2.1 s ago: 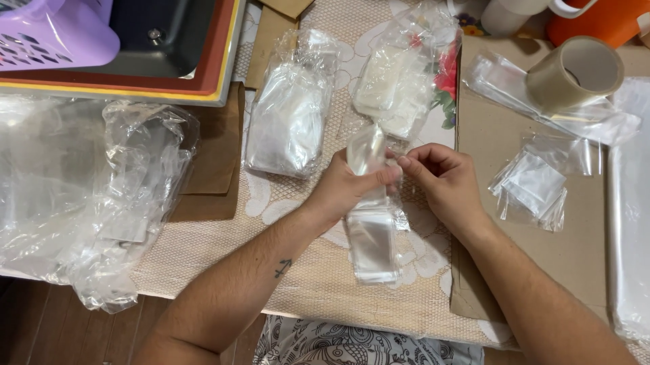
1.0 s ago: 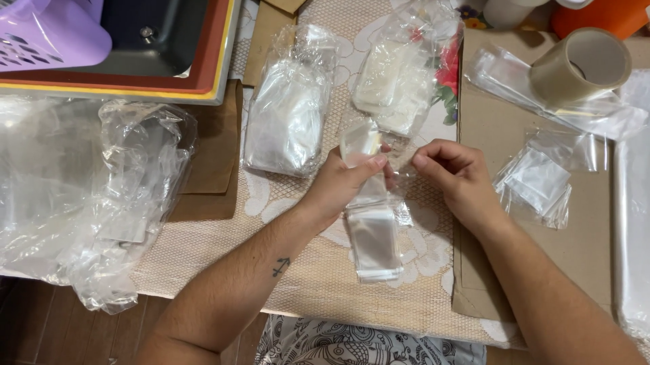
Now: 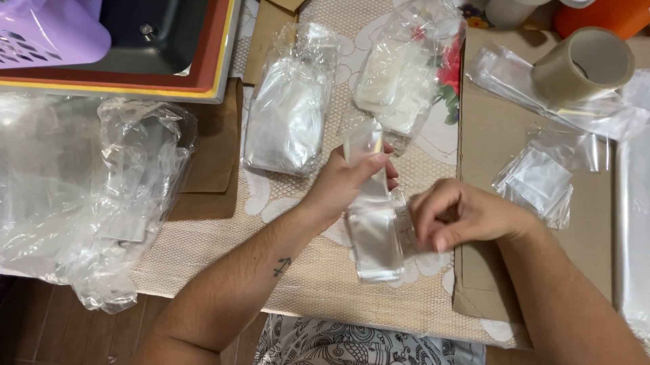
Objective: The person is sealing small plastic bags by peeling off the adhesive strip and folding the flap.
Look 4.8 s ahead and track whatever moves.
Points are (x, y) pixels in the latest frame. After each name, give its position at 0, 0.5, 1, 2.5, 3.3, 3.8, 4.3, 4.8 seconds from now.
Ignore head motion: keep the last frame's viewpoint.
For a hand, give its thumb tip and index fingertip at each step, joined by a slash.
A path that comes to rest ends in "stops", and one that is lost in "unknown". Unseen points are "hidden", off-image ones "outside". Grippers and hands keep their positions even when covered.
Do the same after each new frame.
left hand: (386, 159)/(389, 151) (403, 188)/(394, 161) (383, 161)/(387, 150) (399, 170)/(392, 155) (405, 185)/(398, 154) (381, 157)/(388, 150) (402, 184)/(395, 159) (391, 170)/(392, 156)
right hand: (422, 255)/(419, 251) (384, 161)/(390, 163) (397, 241)/(394, 237) (404, 154)/(406, 162) (386, 157)/(395, 156) (413, 258)/(409, 257) (390, 160)/(393, 160) (416, 232)/(409, 233)

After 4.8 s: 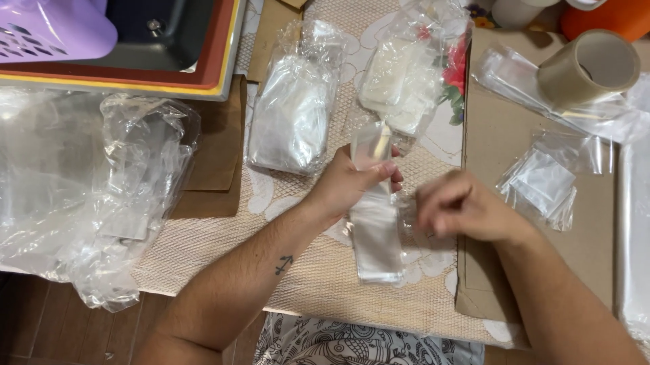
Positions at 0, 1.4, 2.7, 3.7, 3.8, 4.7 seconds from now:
stack of narrow clear plastic bags: (375, 201) (376, 204) (375, 201) (383, 197) (389, 206) (374, 193)
left hand: (397, 169)/(398, 156) (407, 184)/(400, 157) (408, 180)/(400, 158) (398, 172)/(408, 165) (412, 188)/(424, 182) (365, 129)/(382, 136)
right hand: (421, 233)/(414, 233) (393, 160)/(399, 162) (395, 160)/(400, 162) (370, 225)/(370, 169) (371, 223)/(388, 191) (354, 216)/(347, 227)

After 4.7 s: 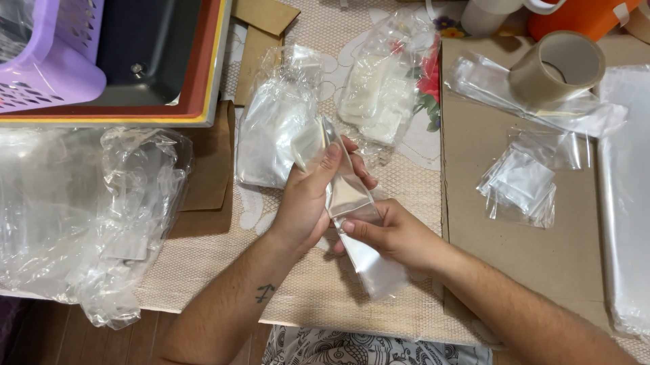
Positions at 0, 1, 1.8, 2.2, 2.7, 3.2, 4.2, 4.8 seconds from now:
stack of narrow clear plastic bags: (351, 203) (354, 201) (356, 201) (359, 213) (370, 196) (351, 198) (359, 204) (359, 202)
left hand: (336, 144)/(354, 149) (342, 149)/(360, 155) (362, 167)/(334, 104) (357, 157)/(369, 146) (375, 174)/(397, 149) (341, 145)/(367, 157) (365, 168)/(372, 168) (386, 187)/(377, 175)
right hand: (335, 226)/(329, 237) (340, 208)/(343, 200) (355, 212)/(352, 222) (351, 214)/(347, 221) (366, 200)/(357, 203) (343, 238)/(340, 232) (380, 199)/(386, 194) (384, 178)/(386, 172)

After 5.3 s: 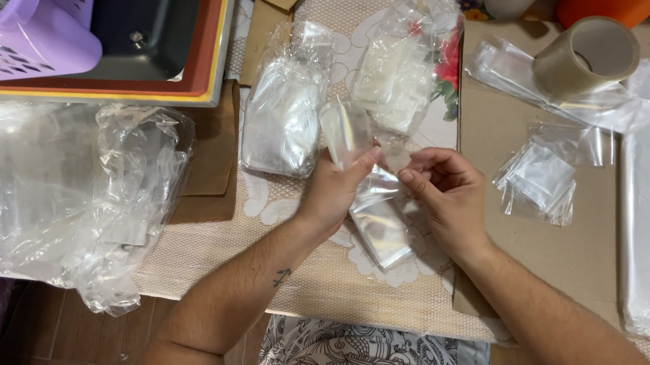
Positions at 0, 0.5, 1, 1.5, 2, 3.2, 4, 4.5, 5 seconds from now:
stack of narrow clear plastic bags: (370, 187) (371, 186) (367, 190) (376, 193) (372, 195) (378, 197) (374, 200) (369, 195) (370, 193)
left hand: (381, 155)/(379, 148) (380, 153)/(381, 149) (385, 155)/(390, 167) (397, 168)/(389, 151) (396, 173)/(395, 163) (407, 181)/(401, 165) (405, 189)/(399, 168) (375, 143)/(383, 154) (393, 164)/(391, 158)
right hand: (397, 172)/(410, 156) (408, 170)/(403, 160) (426, 158)/(420, 166) (407, 163)/(405, 166) (424, 146)/(416, 163) (398, 158)/(398, 160) (388, 169)/(393, 168) (400, 229)/(398, 230) (412, 155)/(407, 174)

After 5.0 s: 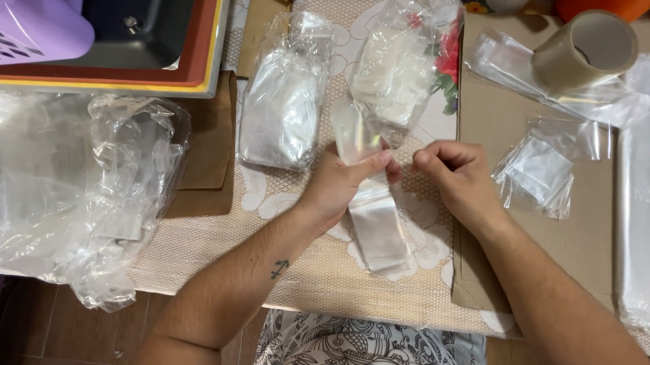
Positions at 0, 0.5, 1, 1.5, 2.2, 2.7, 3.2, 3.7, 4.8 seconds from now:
left hand: (393, 158)/(391, 152) (390, 152)/(389, 155) (396, 163)/(387, 149) (367, 129)/(385, 151) (353, 122)/(373, 134) (376, 142)/(379, 146) (380, 137)/(387, 151) (400, 173)/(396, 164) (408, 178)/(396, 159)
right hand: (412, 150)/(407, 168) (401, 160)/(400, 166) (408, 149)/(408, 158) (399, 189)/(403, 187) (378, 192)/(372, 182) (398, 166)/(407, 157) (404, 173)/(406, 180) (402, 163)/(407, 150) (392, 154)/(391, 159)

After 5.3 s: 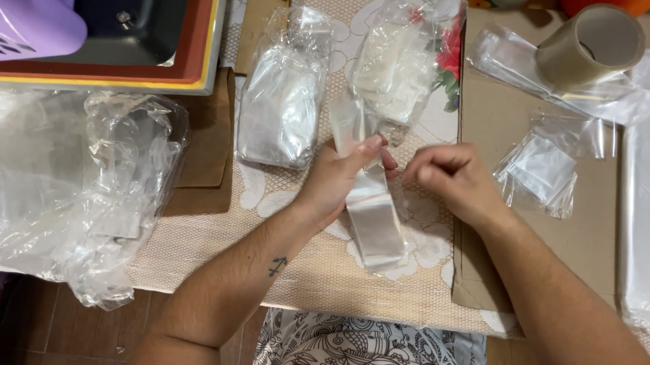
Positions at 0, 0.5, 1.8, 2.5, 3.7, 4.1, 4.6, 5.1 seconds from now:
left hand: (378, 143)/(383, 146) (404, 162)/(395, 152) (372, 138)/(380, 138) (374, 132)/(386, 145) (409, 178)/(396, 155) (376, 139)/(382, 146) (400, 169)/(388, 155) (353, 117)/(370, 134)
right hand: (409, 168)/(397, 177) (391, 151)/(389, 154) (408, 215)/(401, 219) (409, 171)/(402, 181) (392, 148)/(398, 149) (397, 260)/(395, 258) (388, 162)/(397, 147) (400, 198)/(403, 215)

